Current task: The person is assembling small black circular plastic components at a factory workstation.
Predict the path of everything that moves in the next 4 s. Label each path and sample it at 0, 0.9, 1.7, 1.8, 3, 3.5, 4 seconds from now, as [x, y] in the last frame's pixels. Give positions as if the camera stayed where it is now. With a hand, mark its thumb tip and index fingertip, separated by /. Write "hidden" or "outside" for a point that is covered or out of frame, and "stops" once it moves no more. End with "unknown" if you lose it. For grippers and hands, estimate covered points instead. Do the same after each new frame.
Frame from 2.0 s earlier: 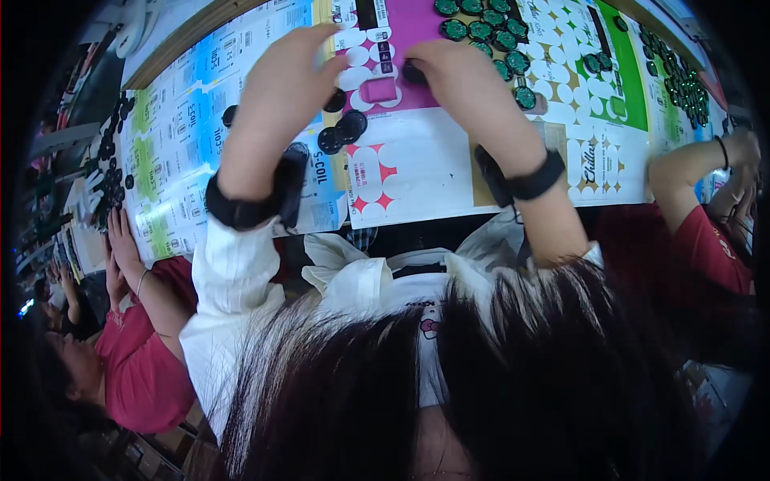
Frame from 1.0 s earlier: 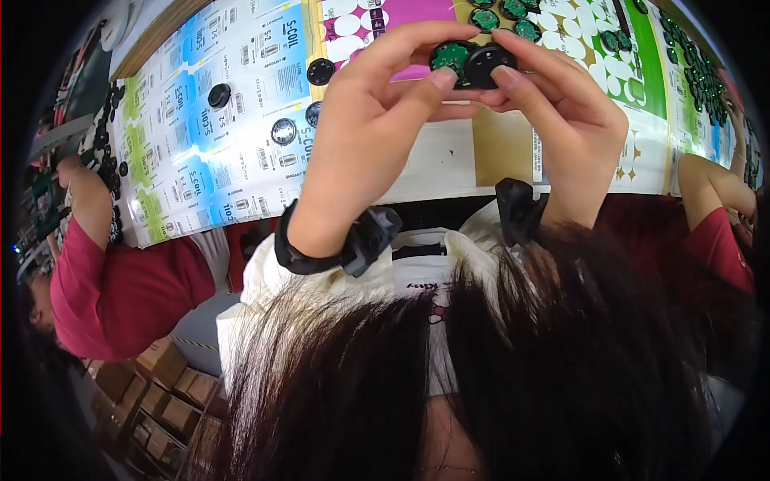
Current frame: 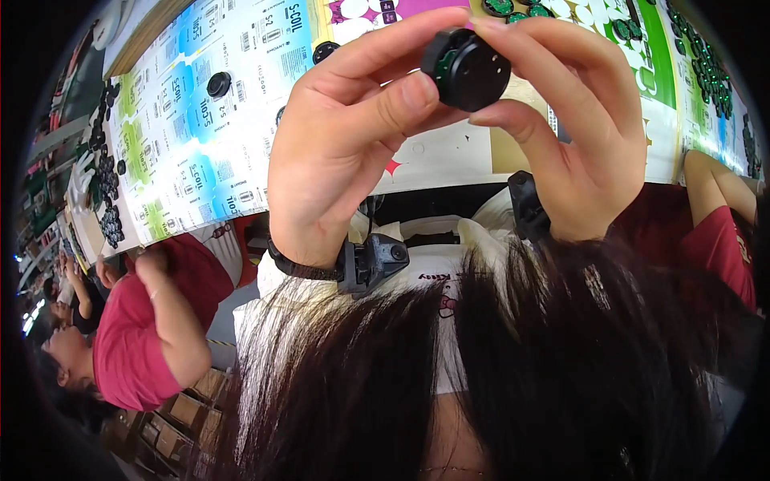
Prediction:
black round cap: [480, 76] [413, 81] [202, 123] stops
round housing with green circuit board: [448, 66] [411, 78] hidden hidden hidden hidden hidden
black round cap: [282, 117] [282, 117] hidden hidden [533, 82] [500, 70] [496, 100]
round housing with green circuit board: [492, 4] [492, 4] [492, 4] [492, 4] [435, 27] [452, 61] [464, 74]
left hand: [398, 62]/[415, 27] [422, 89]/[428, 46] [207, 116]/[194, 97] [211, 111]/[198, 91] [469, 18]/[456, 4] [470, 68]/[474, 42] [447, 85]/[466, 34]
right hand: [477, 115]/[483, 30] [455, 100]/[445, 51] [285, 132]/[268, 120] [286, 129]/[270, 116] [545, 94]/[548, 57] [498, 91]/[500, 31] [488, 123]/[493, 42]

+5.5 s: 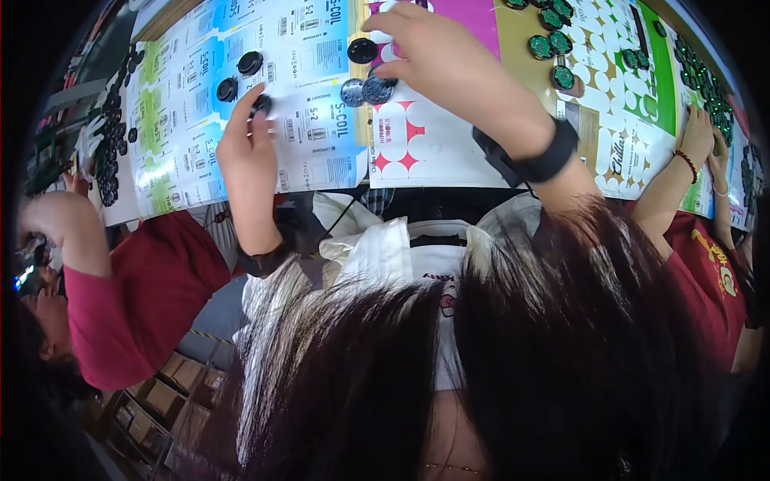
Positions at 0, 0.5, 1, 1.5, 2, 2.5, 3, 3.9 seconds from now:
black round cap: [362, 51] [476, 64] [595, 109] [597, 107] [549, 85] [580, 92] [540, 101] [401, 49]
round housing with green circuit board: [540, 47] [540, 47] [535, 48] [530, 50] [500, 75] [520, 86] [508, 88] hidden
left hand: [276, 108]/[275, 82] [303, 66]/[304, 24] [541, 48]/[530, 30] [537, 46]/[536, 37] [525, 79]/[525, 53] [513, 97]/[507, 45] [486, 71]/[487, 34] [357, 36]/[373, 12]
right hand: [391, 63]/[390, 35] [368, 46]/[367, 34] [594, 110]/[591, 83] [599, 108]/[609, 84] [543, 104]/[557, 51] [551, 109]/[584, 42] [549, 121]/[578, 50] [408, 56]/[399, 3]

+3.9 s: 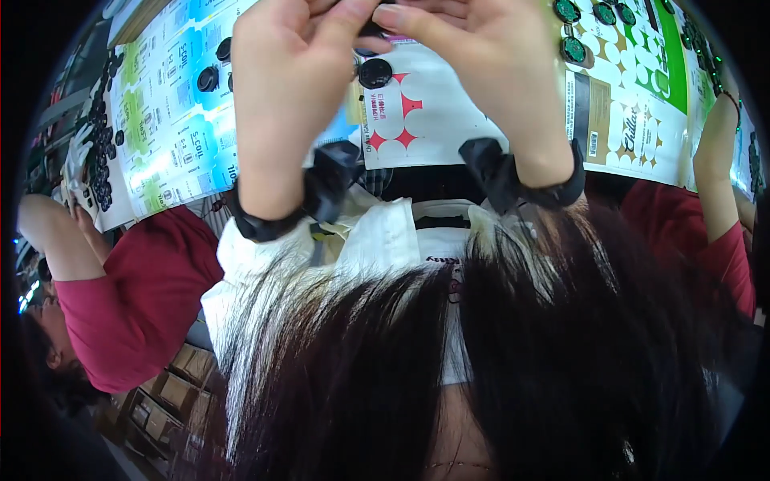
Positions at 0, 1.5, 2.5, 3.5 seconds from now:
black round cap: [378, 19] [289, 11] stops
black round cap: [375, 73] [621, 93] [582, 69] [546, 78]
round housing with green circuit board: [573, 51] [548, 47] [506, 49] [503, 57]
left hand: [326, 11]/outside [557, 48]/[556, 40] [508, 49]/[512, 33] [483, 56]/[482, 16]
right hand: [389, 28]/outside [631, 104]/[632, 70] [543, 96]/[583, 33] [520, 127]/[552, 43]

